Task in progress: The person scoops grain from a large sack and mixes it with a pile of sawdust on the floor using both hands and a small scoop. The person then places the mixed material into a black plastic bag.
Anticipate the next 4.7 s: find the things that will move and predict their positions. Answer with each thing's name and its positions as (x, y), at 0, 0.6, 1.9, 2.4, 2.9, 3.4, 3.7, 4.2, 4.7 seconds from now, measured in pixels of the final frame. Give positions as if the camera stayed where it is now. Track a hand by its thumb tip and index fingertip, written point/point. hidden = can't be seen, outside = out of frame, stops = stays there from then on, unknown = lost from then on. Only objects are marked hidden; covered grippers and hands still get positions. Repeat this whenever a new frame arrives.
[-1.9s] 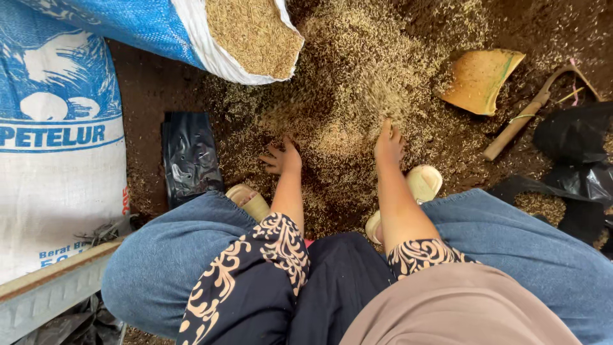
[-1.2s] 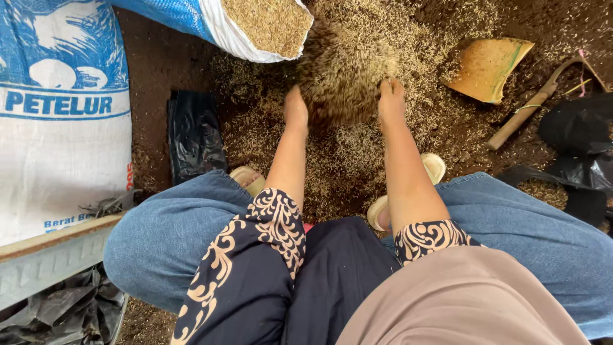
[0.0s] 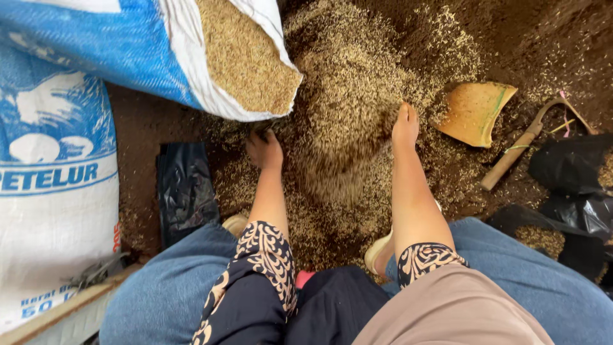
pile of grain husks and soil: (343, 110) (346, 109) (350, 87) (352, 90) (353, 94) (345, 82) stops
left hand: (269, 131)/(251, 130) (293, 100)/(280, 95) (336, 82)/(340, 99) (320, 112)/(310, 109) (322, 122)/(306, 113) (310, 65)/(295, 54) (336, 81)/(327, 67) (343, 136)/(333, 109) (314, 131)/(316, 111)
right hand: (404, 104)/(405, 100) (384, 82)/(399, 90) (344, 104)/(343, 85) (359, 142)/(360, 130) (376, 119)/(386, 124) (347, 43)/(354, 33) (344, 79)/(349, 65) (348, 132)/(353, 109) (348, 121)/(340, 101)

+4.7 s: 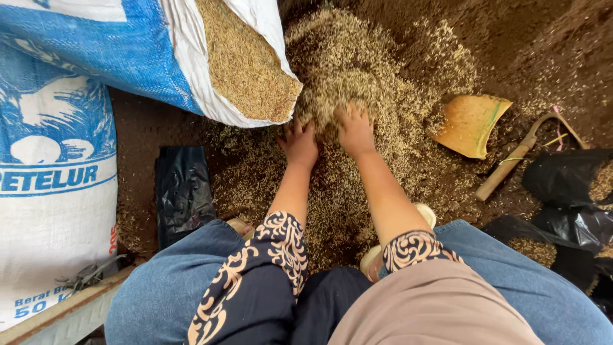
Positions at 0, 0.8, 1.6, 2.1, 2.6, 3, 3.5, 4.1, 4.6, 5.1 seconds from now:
black plastic planting bag: hidden hidden hidden (243, 164) (282, 148) (337, 115) (347, 126) (347, 136) (351, 122) (326, 134)
stack of flat black plastic bags: (184, 192) (184, 192) (177, 197) (241, 177) (226, 177) (204, 193) stops
pile of grain husks and soil: (343, 91) (334, 103) (347, 97) stops
left hand: (310, 140)/(312, 120) (294, 174)/(286, 156) (168, 206)/(155, 203) (225, 164)/(212, 160) (199, 158)/(203, 157) (277, 149)/(274, 138) (339, 132)/(334, 121) (342, 145)/(342, 139) (339, 150)/(342, 147) (333, 145)/(332, 141)
right hand: (343, 130)/(336, 111) (339, 152)/(335, 139) (271, 150)/(268, 144) (264, 160)/(274, 154) (298, 147)/(302, 147) (342, 132)/(347, 130) (346, 145)/(346, 139) (350, 141)/(345, 137) (350, 140)/(348, 142) (340, 143)/(340, 137)

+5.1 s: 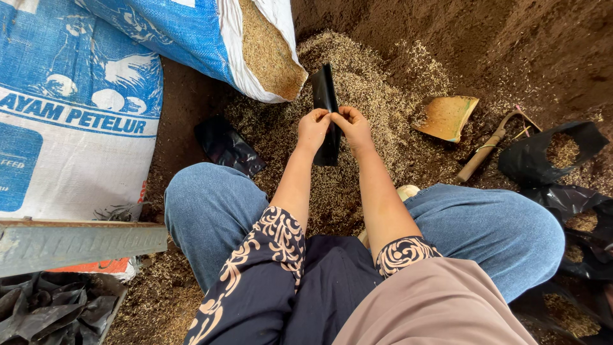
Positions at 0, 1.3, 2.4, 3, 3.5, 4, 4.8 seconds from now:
black plastic planting bag: (326, 107) (349, 110) (343, 101) (320, 103) (336, 110) stops
left hand: (331, 115)/(331, 115) (338, 121)/(327, 126) (322, 139)/(323, 120) (325, 121)/(325, 116) (337, 125)/(336, 118) (342, 132)/(335, 113) (324, 115)/(322, 116)
right hand: (337, 114)/(337, 112) (362, 99)/(364, 105) (356, 111)/(352, 105) (353, 116)/(352, 113) (341, 115)/(341, 117) (341, 120)/(340, 114) (348, 114)/(348, 113)

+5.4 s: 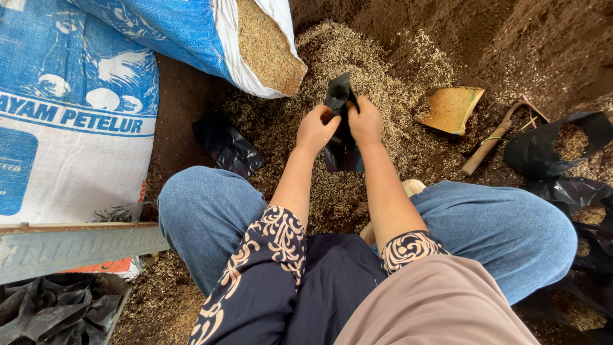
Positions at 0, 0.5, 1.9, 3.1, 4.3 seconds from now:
black plastic planting bag: (341, 123) (346, 124) (334, 98) (335, 117) (333, 126)
left hand: (335, 119)/(331, 116) (338, 113)/(328, 104) (326, 106)/(323, 113) (312, 109)/(313, 106) (318, 123)/(308, 123)
right hand: (349, 104)/(352, 103) (374, 98)/(374, 104) (352, 97)/(358, 91) (363, 111)/(368, 102) (341, 122)/(360, 111)

